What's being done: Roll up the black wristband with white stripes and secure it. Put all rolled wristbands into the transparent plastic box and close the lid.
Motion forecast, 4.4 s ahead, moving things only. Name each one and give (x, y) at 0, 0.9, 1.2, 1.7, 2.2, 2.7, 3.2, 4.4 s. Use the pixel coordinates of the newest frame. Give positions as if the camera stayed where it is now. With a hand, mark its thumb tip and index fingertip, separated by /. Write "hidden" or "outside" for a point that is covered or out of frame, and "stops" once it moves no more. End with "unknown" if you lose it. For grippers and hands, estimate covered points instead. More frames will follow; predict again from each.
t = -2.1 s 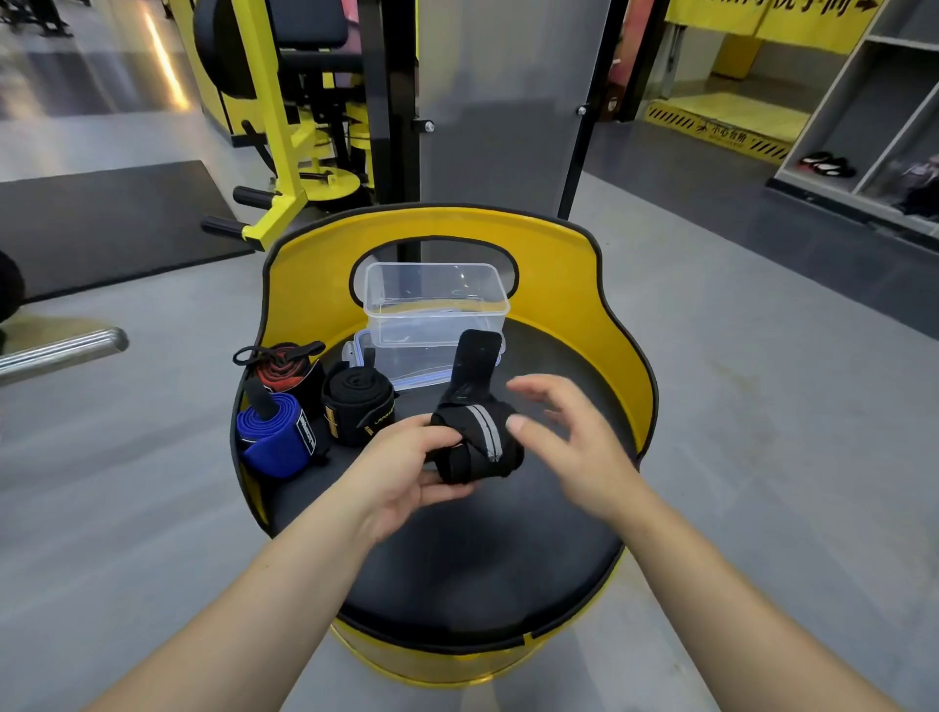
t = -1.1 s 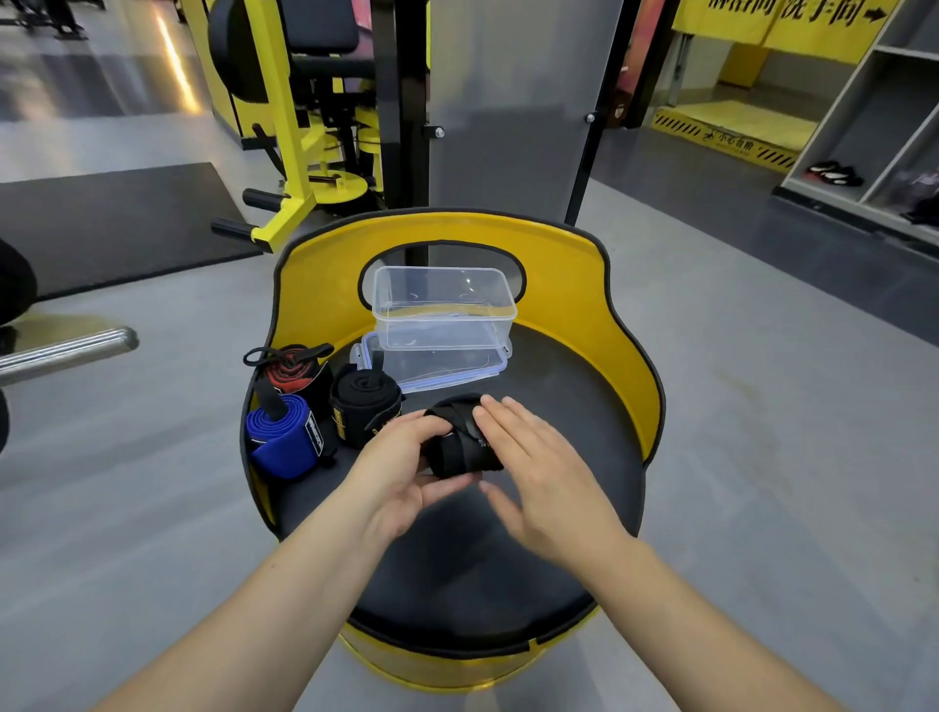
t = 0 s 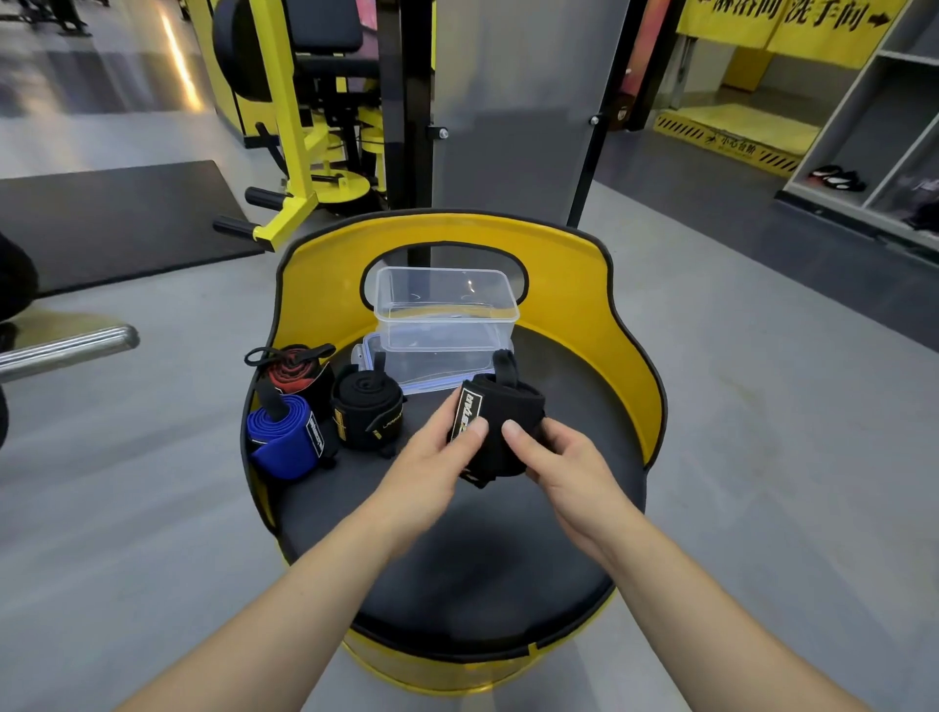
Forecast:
black wristband with white stripes: (497, 426) (507, 415) (493, 426) (488, 443) (397, 496) (345, 456) (343, 459) hidden
left hand: (484, 419)/(491, 391) (470, 419)/(486, 394) (475, 440)/(488, 415) (473, 463)/(475, 414) (382, 538)/(364, 477) (337, 494)/(323, 455) (324, 487)/(307, 449) (445, 309)/(433, 323)
right hand: (507, 427)/(495, 418) (538, 409)/(509, 399) (524, 410)/(495, 410) (488, 456)/(485, 430) (397, 534)/(411, 466) (359, 491)/(367, 431) (370, 487)/(371, 428) (499, 356)/(499, 359)

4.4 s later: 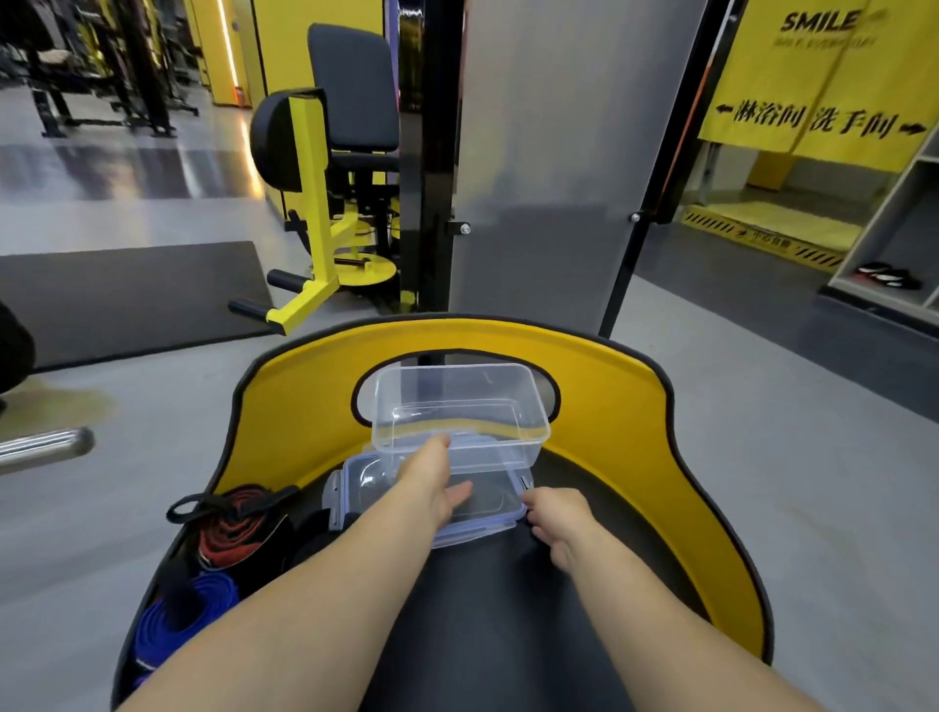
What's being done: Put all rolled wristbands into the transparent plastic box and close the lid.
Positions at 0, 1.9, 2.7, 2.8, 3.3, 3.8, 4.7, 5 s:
black wristband with white stripes: hidden outside outside outside outside outside outside (280, 705)
transparent plastic box: (459, 418) outside outside outside outside outside outside outside
clear lid with blue rim: (430, 493) (600, 678) (638, 625) stops
left hand: (452, 438)/(437, 450) (449, 649)/(465, 688) (406, 650)/(439, 691) (408, 663)/(437, 695) outside outside outside outside/(225, 681)
right hand: (520, 500)/(520, 502) outside outside outside outside outside outside/(296, 649) outside/(304, 658)

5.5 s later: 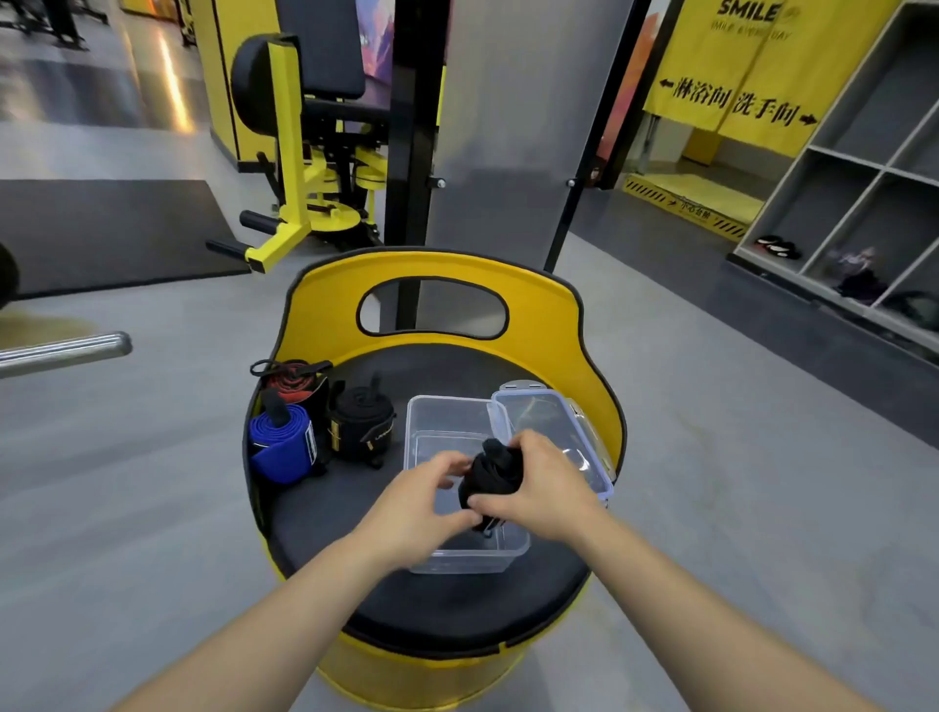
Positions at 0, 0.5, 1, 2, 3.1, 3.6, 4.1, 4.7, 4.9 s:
black wristband with white stripes: (493, 483) (491, 516) (496, 519) (499, 461) stops
black wristband with yellow markings: (361, 423) (361, 423) (361, 423) (368, 423) (376, 383) (456, 418) (438, 464) (431, 485) (428, 490)
left hand: (479, 516)/(473, 459) (490, 560)/(483, 497) (492, 546)/(480, 495) (377, 420)/(356, 380) (410, 397)/(371, 358) (483, 429)/(461, 382) (473, 430)/(436, 425) (453, 435)/(434, 456) (451, 436)/(432, 462)
right hand: (472, 502)/(505, 458) (483, 514)/(480, 480) (483, 538)/(491, 472) (479, 501)/(478, 441) (479, 494)/(477, 437) (478, 501)/(481, 438) (485, 505)/(484, 446) (474, 510)/(483, 451) (474, 513)/(482, 455)

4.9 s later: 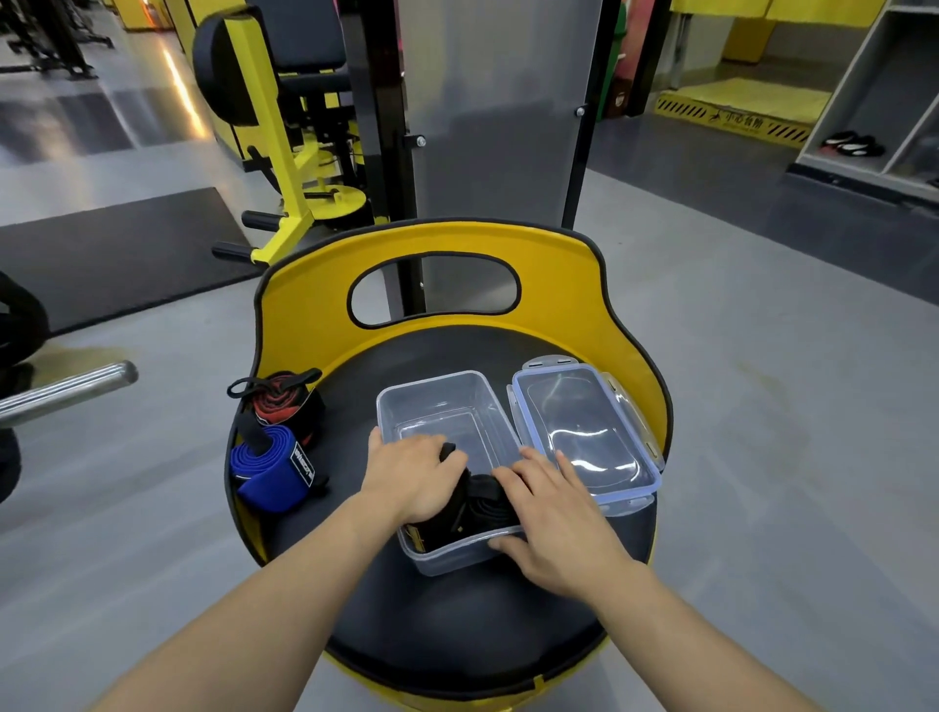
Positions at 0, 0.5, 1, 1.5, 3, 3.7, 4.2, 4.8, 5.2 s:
black wristband with yellow markings: (437, 504) (439, 493) (443, 497) (448, 484) (421, 482) stops
blue rolled wristband: (271, 470) (271, 470) (271, 470) (271, 470) (279, 472) (406, 360) (474, 417) (474, 428) (478, 425)
left hand: (453, 441)/(436, 473) (457, 462)/(447, 464) (458, 469)/(445, 461) (453, 470)/(451, 450) (285, 504)/(275, 429) (411, 390)/(396, 317) (491, 440)/(467, 392) (474, 446)/(466, 416) (458, 440)/(460, 404)
right hand: (486, 532)/(491, 460) (478, 545)/(486, 454) (471, 541)/(480, 450) (475, 567)/(487, 482) (465, 518)/(465, 442) (465, 522)/(463, 445) (471, 523)/(475, 452) (465, 531)/(476, 433) (462, 531)/(475, 415)

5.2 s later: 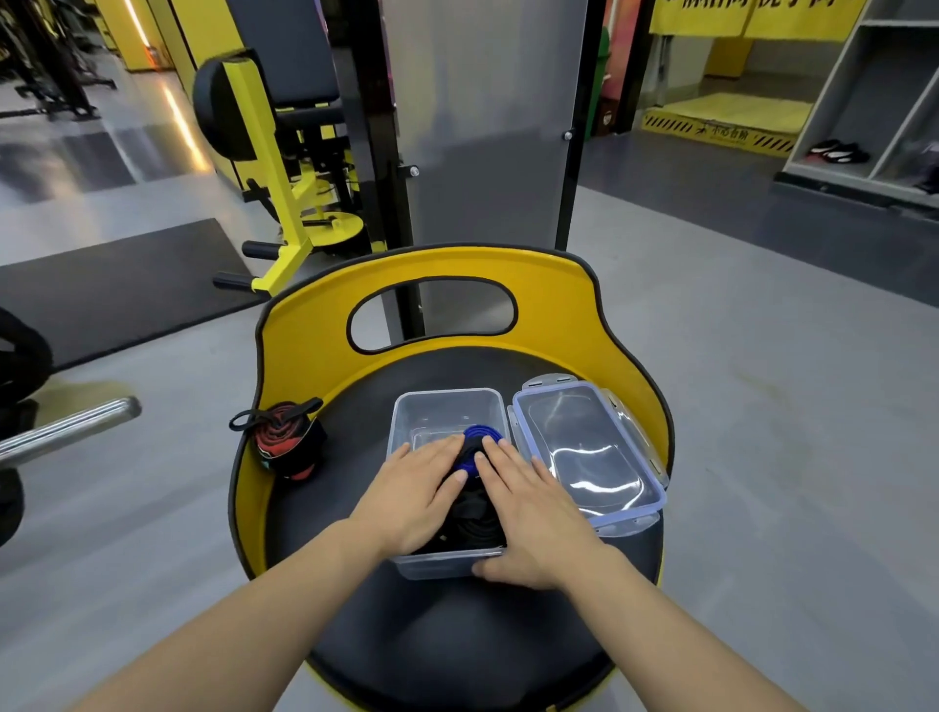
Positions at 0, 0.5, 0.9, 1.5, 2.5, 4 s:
red and black rolled wristband: (289, 442) (289, 442) (290, 438) (299, 443) (429, 412) (436, 429)
left hand: (461, 466)/(461, 428) (441, 451)/(448, 429) (296, 463)/(290, 376) (305, 476)/(287, 421) (447, 432)/(425, 366) (440, 421)/(442, 396)

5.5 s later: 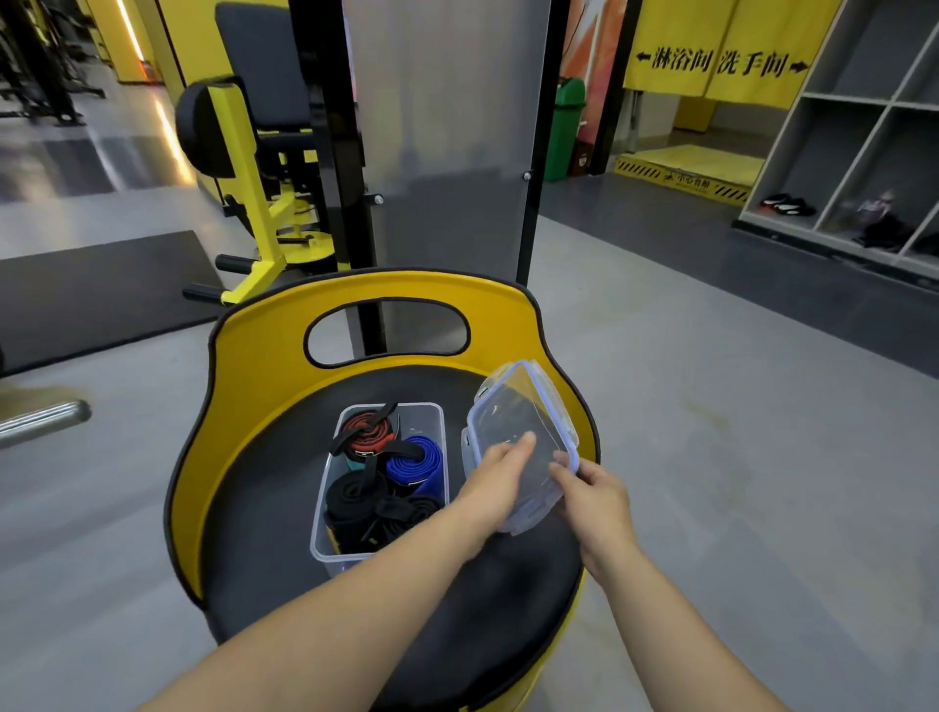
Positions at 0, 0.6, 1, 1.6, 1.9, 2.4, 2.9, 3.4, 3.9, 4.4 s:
clear lid with blue rim: (519, 443) (411, 450) (376, 460) (383, 472) (386, 472) (388, 478) (386, 479) (388, 482) stops
left hand: (532, 430)/(527, 449) (368, 436)/(376, 418) (321, 456)/(314, 476) (334, 467)/(320, 462) (333, 466)/(325, 458) (333, 475)/(326, 440) (378, 467)/(376, 458) (412, 464)/(414, 424) (425, 447)/(420, 409) (427, 444)/(422, 410)
right hand: (552, 465)/(546, 460) (485, 456)/(511, 451) (429, 451)/(446, 427) (433, 464)/(450, 442) (429, 468)/(449, 449) (431, 477)/(452, 454) (435, 475)/(442, 440) (431, 477)/(436, 437) (429, 484)/(435, 441) (440, 428)/(439, 409)

